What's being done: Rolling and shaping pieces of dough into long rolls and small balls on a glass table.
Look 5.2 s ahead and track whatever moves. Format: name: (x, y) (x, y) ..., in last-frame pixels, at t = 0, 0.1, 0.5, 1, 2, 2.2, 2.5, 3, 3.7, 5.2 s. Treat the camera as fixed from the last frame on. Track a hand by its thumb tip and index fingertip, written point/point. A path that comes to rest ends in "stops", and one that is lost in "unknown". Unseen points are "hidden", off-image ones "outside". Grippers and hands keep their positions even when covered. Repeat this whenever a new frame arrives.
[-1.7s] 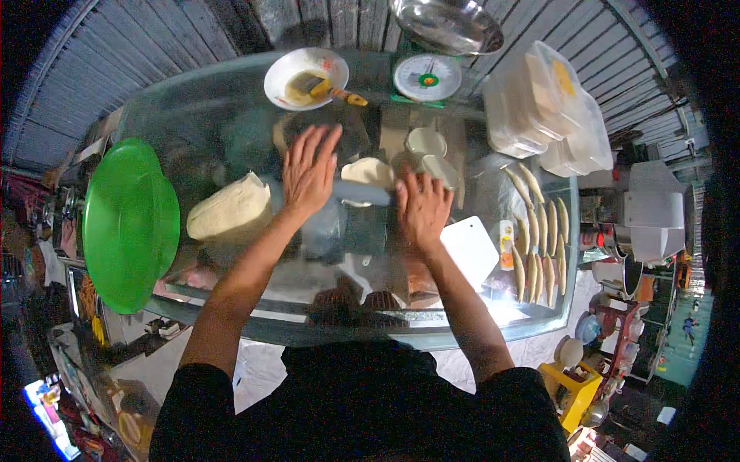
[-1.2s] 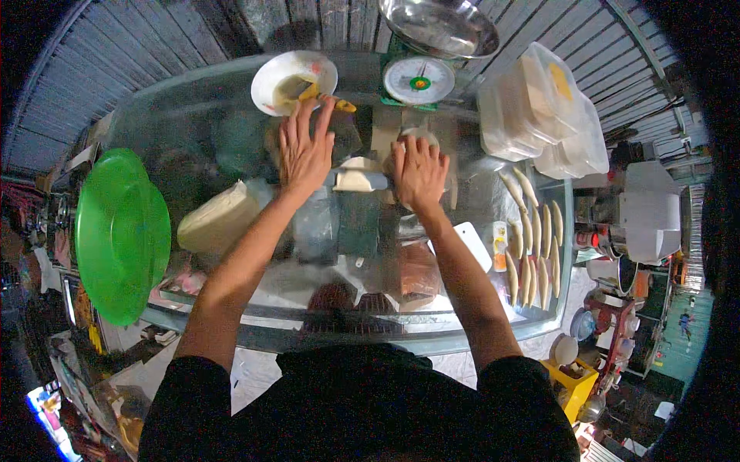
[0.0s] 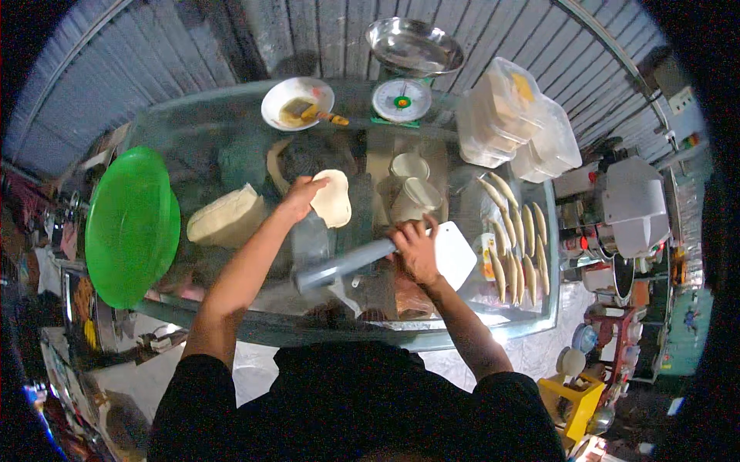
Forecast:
gray rolling pin: (361, 256) (386, 208) (463, 170) stops
small piece of dough: (332, 198) (335, 201) (342, 222) (345, 217) (363, 215) (361, 213) (364, 213) (363, 216) (367, 217) (364, 182)
left hand: (329, 181)/(332, 184) (332, 180)/(336, 183) (362, 210)/(368, 197) (337, 216)/(329, 198) (349, 210)/(359, 201) (345, 208)/(354, 195) (350, 202)/(352, 193) (343, 216)/(351, 199) (362, 246)/(354, 206) (363, 213)/(344, 172)
right hand: (390, 249)/(395, 227) (414, 232)/(425, 214) (409, 195)/(418, 172) (363, 206)/(367, 197) (378, 219)/(375, 203) (381, 221)/(378, 206) (381, 207)/(380, 194) (387, 221)/(380, 207) (381, 248)/(380, 218) (370, 201)/(389, 174)

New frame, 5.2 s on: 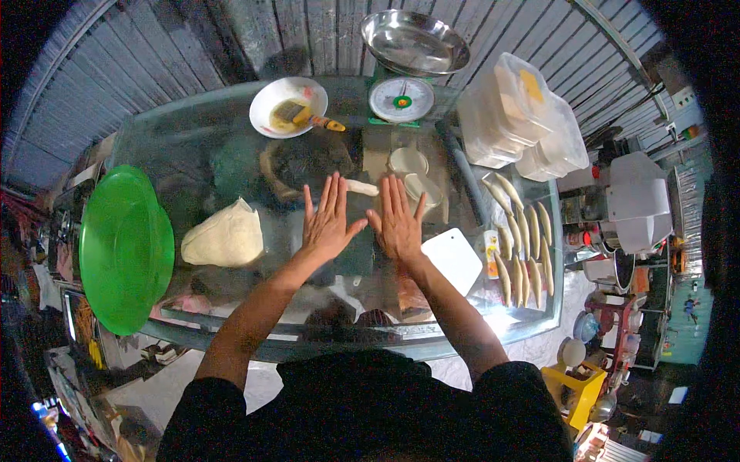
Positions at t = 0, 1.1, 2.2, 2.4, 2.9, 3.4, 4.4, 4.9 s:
small piece of dough: (362, 188) (370, 186) (370, 162) (371, 185) (370, 185) (372, 191) (374, 190) (370, 203)
left hand: (362, 221)/(341, 179) (371, 221)/(352, 174) (377, 176)/(357, 137) (370, 223)/(352, 177) (370, 224)/(372, 179) (368, 230)/(365, 186) (370, 203)/(363, 164) (358, 223)/(349, 182)
right hand: (370, 209)/(389, 178) (375, 197)/(393, 169) (378, 155)/(398, 133) (374, 194)/(393, 163) (369, 203)/(378, 175) (373, 218)/(381, 184) (371, 201)/(392, 172) (387, 231)/(404, 195)

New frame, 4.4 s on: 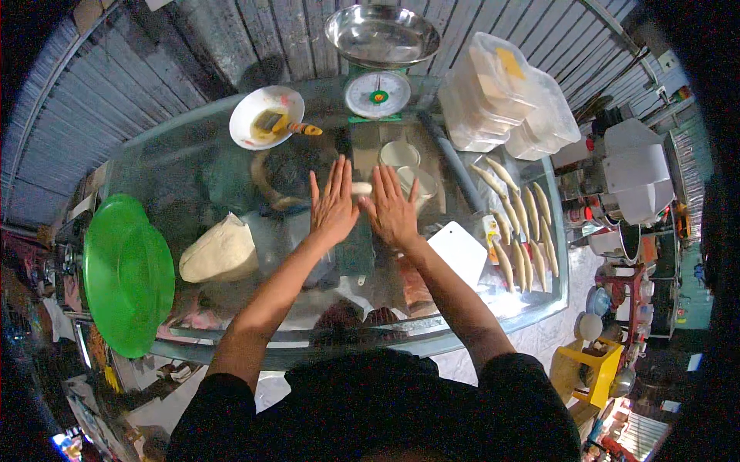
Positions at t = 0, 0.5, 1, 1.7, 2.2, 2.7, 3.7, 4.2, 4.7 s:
left hand: (359, 202)/(347, 164) (348, 224)/(334, 184) (352, 191)/(352, 169) (357, 202)/(346, 162) (350, 210)/(334, 171) (348, 200)/(344, 183) (357, 222)/(343, 181) (325, 215)/(320, 215) (355, 193)/(361, 179)
right hand: (359, 199)/(376, 168) (379, 227)/(391, 190) (381, 191)/(378, 165) (360, 195)/(375, 164) (375, 203)/(387, 169) (385, 195)/(385, 176) (365, 215)/(372, 181) (360, 200)/(363, 183) (374, 198)/(371, 182)

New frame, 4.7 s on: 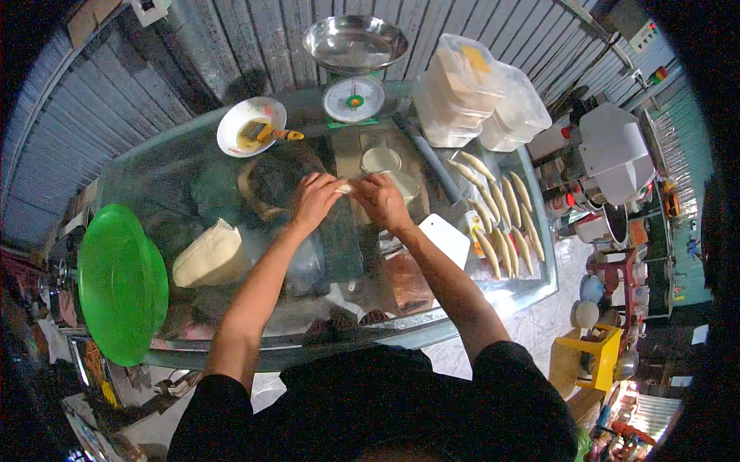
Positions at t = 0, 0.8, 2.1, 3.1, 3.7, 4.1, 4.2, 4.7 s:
small piece of dough: (347, 188) (352, 196) (460, 181) stops
white plastic dough scraper: (445, 241) (445, 241) (438, 242) (352, 247) (319, 237) (208, 227) (203, 229) (206, 234)
left hand: (339, 195)/(343, 180) (326, 211)/(327, 194) (305, 233)/(297, 213) (337, 265)/(326, 239) (309, 256)/(304, 236) (240, 246)/(217, 224) (246, 246)/(222, 224) (247, 243)/(226, 228)
right hand: (357, 198)/(354, 182) (361, 200)/(364, 185) (440, 257)/(457, 225) (365, 239)/(377, 216) (325, 228)/(331, 212) (239, 223)/(236, 204) (235, 224)/(227, 206) (242, 232)/(230, 218)

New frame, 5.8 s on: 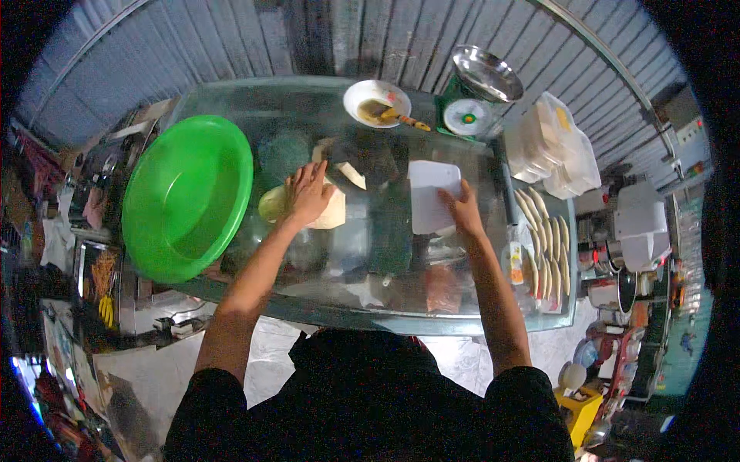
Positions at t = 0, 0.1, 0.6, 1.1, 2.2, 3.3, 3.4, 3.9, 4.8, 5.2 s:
gray rolling pin: (509, 185) (509, 185) (509, 185) (509, 185) (509, 185) (500, 177) (504, 181) (512, 202) (478, 192) (426, 199)
white plastic dough scraper: (435, 196) (454, 219) (475, 251) (438, 208) (460, 226) (492, 253) stops
small wedge of dough: (351, 174) (357, 175) (404, 199) (390, 202) (403, 186) (392, 204) (393, 197) (417, 173) (420, 199) (416, 199)
left hand: (336, 187)/(324, 162) (339, 182)/(341, 158) (407, 198)/(399, 200) (390, 202)/(384, 194) (407, 192)/(416, 179) (400, 222)/(404, 202) (402, 205)/(403, 193) (427, 166)/(429, 173) (428, 188)/(416, 166) (389, 165)/(385, 147)
right hand: (439, 194)/(446, 180) (454, 211)/(460, 199) (478, 248)/(481, 235) (437, 210)/(446, 194) (465, 222)/(469, 210) (503, 210)/(513, 189) (507, 214)/(516, 194) (509, 239)/(518, 219) (484, 224)/(489, 200) (446, 217)/(437, 195)

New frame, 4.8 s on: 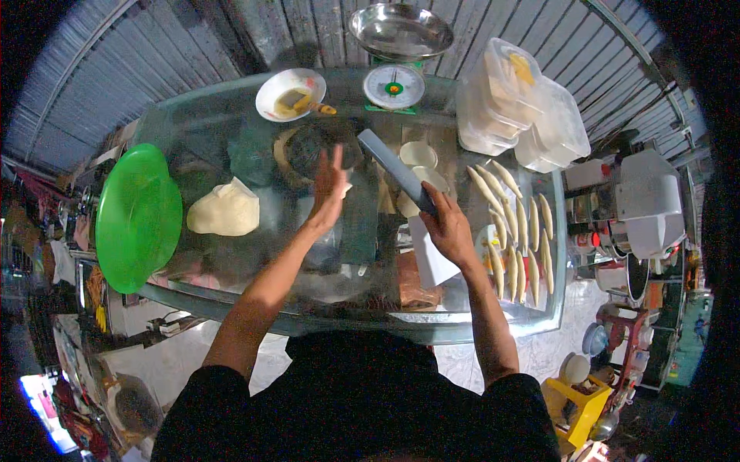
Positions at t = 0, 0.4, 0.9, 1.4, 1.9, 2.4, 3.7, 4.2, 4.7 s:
gray rolling pin: (402, 176) (337, 193) (336, 180) (335, 198) (332, 193) (334, 189) (418, 177) (411, 163) (345, 211)
left hand: (350, 177)/(344, 153) (299, 159)/(296, 140) (309, 153)/(308, 132) (311, 195)/(295, 171) (307, 184)/(296, 163) (308, 182)/(288, 165) (336, 186)/(335, 182) (355, 214)/(358, 198) (324, 202)/(322, 175)
right hand: (425, 213)/(428, 183) (372, 208)/(356, 185) (359, 157)/(368, 153) (356, 195)/(369, 192) (355, 172)/(366, 165) (356, 167)/(366, 164) (439, 201)/(450, 185) (435, 189)/(444, 172) (371, 209)/(372, 190)

